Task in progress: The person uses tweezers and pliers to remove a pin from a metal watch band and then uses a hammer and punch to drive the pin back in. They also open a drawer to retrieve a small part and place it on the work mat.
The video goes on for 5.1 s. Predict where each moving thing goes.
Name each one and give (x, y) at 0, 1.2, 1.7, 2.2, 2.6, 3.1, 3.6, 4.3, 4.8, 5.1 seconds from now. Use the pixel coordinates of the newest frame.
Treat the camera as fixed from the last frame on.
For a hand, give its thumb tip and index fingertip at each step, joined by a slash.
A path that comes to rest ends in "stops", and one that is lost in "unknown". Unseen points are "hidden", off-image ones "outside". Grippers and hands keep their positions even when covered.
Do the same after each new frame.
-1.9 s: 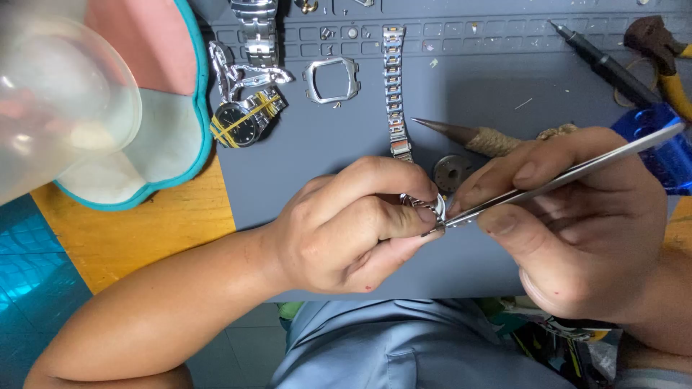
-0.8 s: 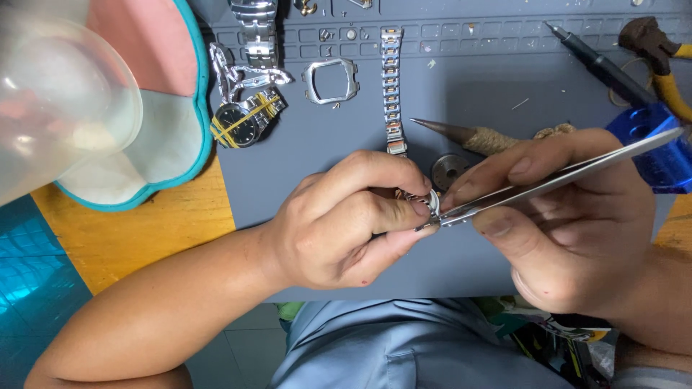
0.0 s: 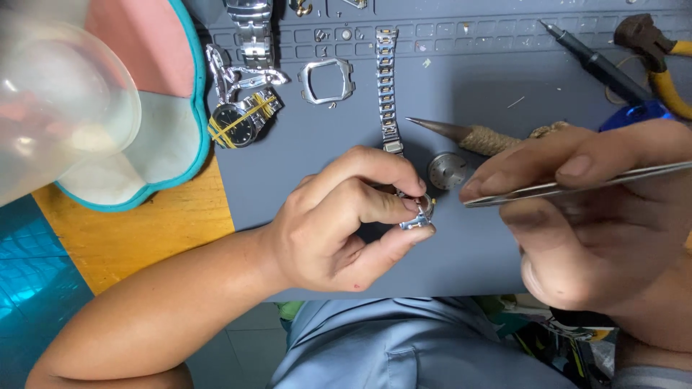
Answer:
silver wristwatch with open metal link band: (391, 143) (404, 141) (399, 158) (388, 147) (362, 157) (352, 163) (346, 163) (342, 161) (345, 162) (349, 160)
steel tweezers: (578, 184) (449, 240) stops
yellow-handled end-cutting pliers: (657, 59) (680, 49) outside (516, 192) (483, 202) (480, 214) (479, 210) (482, 209) (493, 217) (486, 219)
left hand: (421, 232)/(404, 209) (414, 224)/(415, 208) (408, 220)/(404, 200) (384, 213)/(385, 175) (382, 231)/(381, 202) (380, 237)/(379, 204) (375, 232)/(375, 203) (365, 229)/(373, 205) (369, 231)/(378, 208) (373, 233)/(381, 208)
right hand: (515, 199)/(580, 176) (676, 65)/outside (682, 31)/outside (521, 233)/(538, 222) (469, 239)/(505, 219) (474, 246)/(506, 235) (473, 244)/(506, 230) (468, 238)/(511, 232) (489, 248)/(514, 233) (494, 244)/(507, 246)

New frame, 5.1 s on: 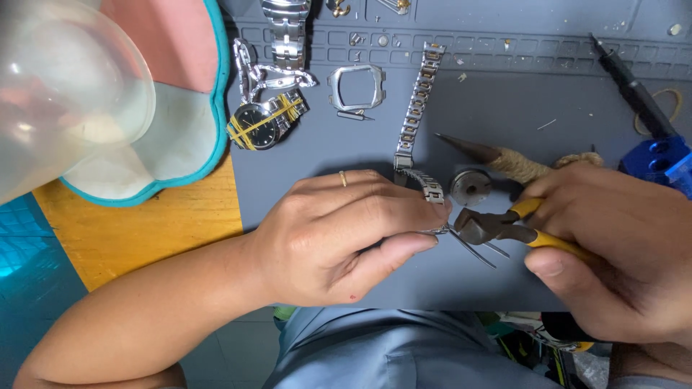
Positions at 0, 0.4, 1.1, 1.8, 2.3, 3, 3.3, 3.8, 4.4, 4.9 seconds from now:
silver wristwatch with open metal link band: (404, 162) (406, 159) (415, 166) (423, 166) (422, 165) (417, 165) (413, 165) (410, 164) (396, 152) (408, 160)
yellow-handled end-cutting pliers: (521, 229) (518, 241) (517, 239) (515, 239) (513, 237) (507, 236) (506, 234) (511, 234) (521, 235) (517, 239)
left hand: (428, 241)/(436, 215) (428, 247)/(440, 225) (434, 241)/(448, 217) (436, 236)/(448, 208) (437, 234)/(449, 207) (431, 232)/(442, 208) (430, 233)/(441, 212) (430, 230)/(439, 217) (422, 219)/(428, 190) (417, 225)/(427, 206)
right hand: (539, 257)/(543, 258) (533, 254)/(507, 267) (539, 238)/(506, 277) (543, 228)/(534, 292) (530, 226)/(548, 292) (517, 231)/(527, 284) (522, 228)/(531, 271) (529, 240)/(528, 259) (550, 231)/(523, 278) (549, 233)/(520, 285)

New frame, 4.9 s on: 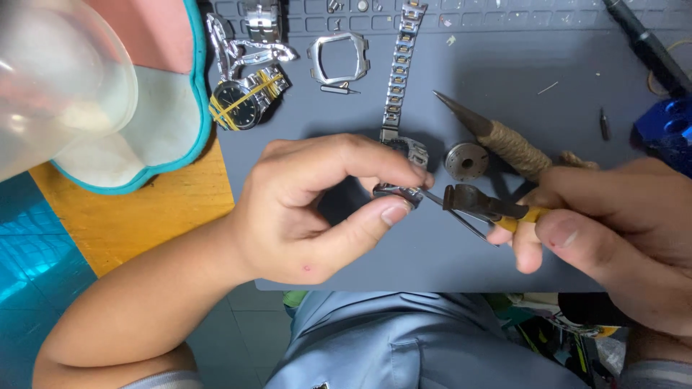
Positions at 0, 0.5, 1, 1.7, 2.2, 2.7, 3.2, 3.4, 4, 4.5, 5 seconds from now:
silver wristwatch with open metal link band: (391, 134) (404, 127) (416, 131) (430, 126) (464, 123) (478, 112) (478, 116) (489, 112) (489, 115) (489, 111) (490, 107)
yellow-handled end-cutting pliers: (510, 214) (518, 214) (624, 84) (573, 82) stops
left hand: (403, 201)/(412, 181) (356, 162)/(375, 140) (397, 211)/(422, 155) (422, 228)/(432, 193) (419, 225)/(422, 204) (427, 195)/(423, 181) (433, 199)/(420, 187) (434, 183)/(422, 168) (430, 191)/(430, 181) (429, 189)/(425, 189) (427, 193)/(429, 195)
right hand: (546, 206)/(520, 266) (556, 218)/(529, 262) (606, 109)/(643, 126) (454, 225)/(450, 204) (451, 193)/(456, 184) (462, 176)/(462, 179) (463, 175)/(465, 184) (464, 176)/(474, 174) (479, 190)/(475, 184) (476, 186)/(462, 164) (487, 180)/(461, 160)

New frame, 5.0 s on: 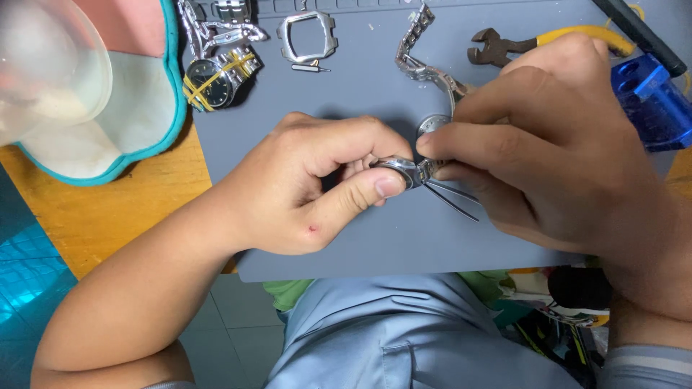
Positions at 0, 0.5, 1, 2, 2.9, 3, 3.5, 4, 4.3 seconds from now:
silver wristwatch with open metal link band: (450, 89) (451, 85) (447, 103) (399, 141) stops
steel tweezers: (453, 198) (453, 198) (453, 198) (552, 165) (549, 152) (548, 153) (549, 148) (552, 157) (552, 154)
left hand: (396, 173)/(401, 177) (396, 169)/(397, 169) (391, 170)/(409, 156) (402, 218)/(408, 188) stops
right hand: (453, 159)/(429, 143) (455, 151)/(430, 140) (448, 238)/(463, 203) (479, 209)/(515, 152) (474, 191)/(507, 147) (475, 191)/(508, 149) (472, 190)/(511, 149) (480, 192)/(529, 158) (480, 188)/(529, 151)

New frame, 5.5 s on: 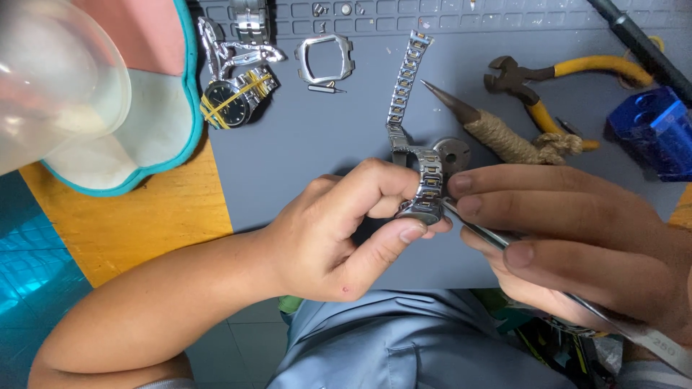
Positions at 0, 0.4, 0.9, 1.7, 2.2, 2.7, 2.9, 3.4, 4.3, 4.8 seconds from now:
silver wristwatch with open metal link band: (411, 149) (411, 146) (405, 145) (404, 152) (403, 141) (413, 140) (414, 131) (396, 120) stops
steel tweezers: (562, 290) (564, 299) (521, 295) (508, 303) (559, 276) (628, 78) (638, 119) (517, 257) (523, 277) (523, 302)
left hand: (414, 227)/(423, 198) (416, 227)/(424, 199) (414, 220)/(399, 200) (414, 227)/(411, 210) (404, 197)/(395, 186) (405, 208)/(401, 198) (412, 202)/(410, 183) (420, 189)/(415, 162) (414, 202)/(419, 185) (414, 208)/(415, 205)
right hand: (506, 270)/(521, 261) (479, 270)/(515, 264) (427, 224)/(501, 264) (500, 285)/(492, 278) (486, 212)/(540, 239) (594, 49)/(573, 68) (579, 63)/(570, 91) (479, 226)/(482, 225) (466, 237)/(484, 245) (458, 251)/(496, 272)

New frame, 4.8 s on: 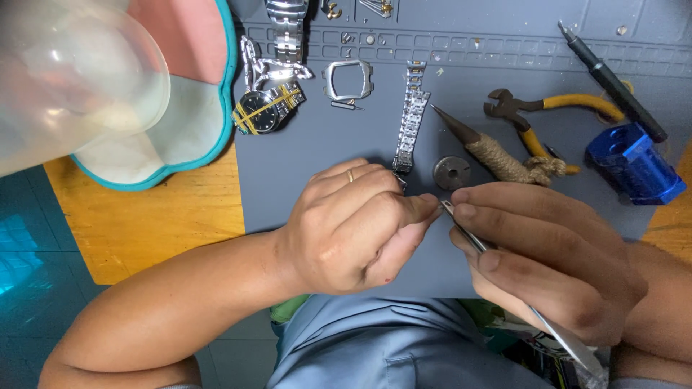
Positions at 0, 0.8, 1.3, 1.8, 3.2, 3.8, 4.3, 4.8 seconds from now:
silver wristwatch with open metal link band: (409, 132) (409, 132) (409, 132) (409, 132) (431, 134) (429, 146) (450, 159) (477, 175)
steel tweezers: (519, 292) (584, 279) (567, 282) (571, 301) outside (660, 91) (640, 96) (642, 98)
black pen-shaped punch tool: (613, 83) (613, 83) (613, 83) (613, 83) (613, 83) (681, 63) (667, 75) (674, 72)
left hand: (426, 207)/(426, 205) (436, 224)/(440, 212) (443, 222)/(440, 203) (452, 230)/(450, 213) (431, 204)/(394, 202) (431, 204)/(400, 194) (603, 100)/(613, 46) (592, 66)/(609, 46)
right hand: (460, 250)/(497, 264) (568, 309)/(552, 264) (519, 310)/(529, 266) (493, 296)/(517, 275) outside (645, 99)/(648, 80) (643, 106)/(651, 76) (646, 103)/(653, 82)

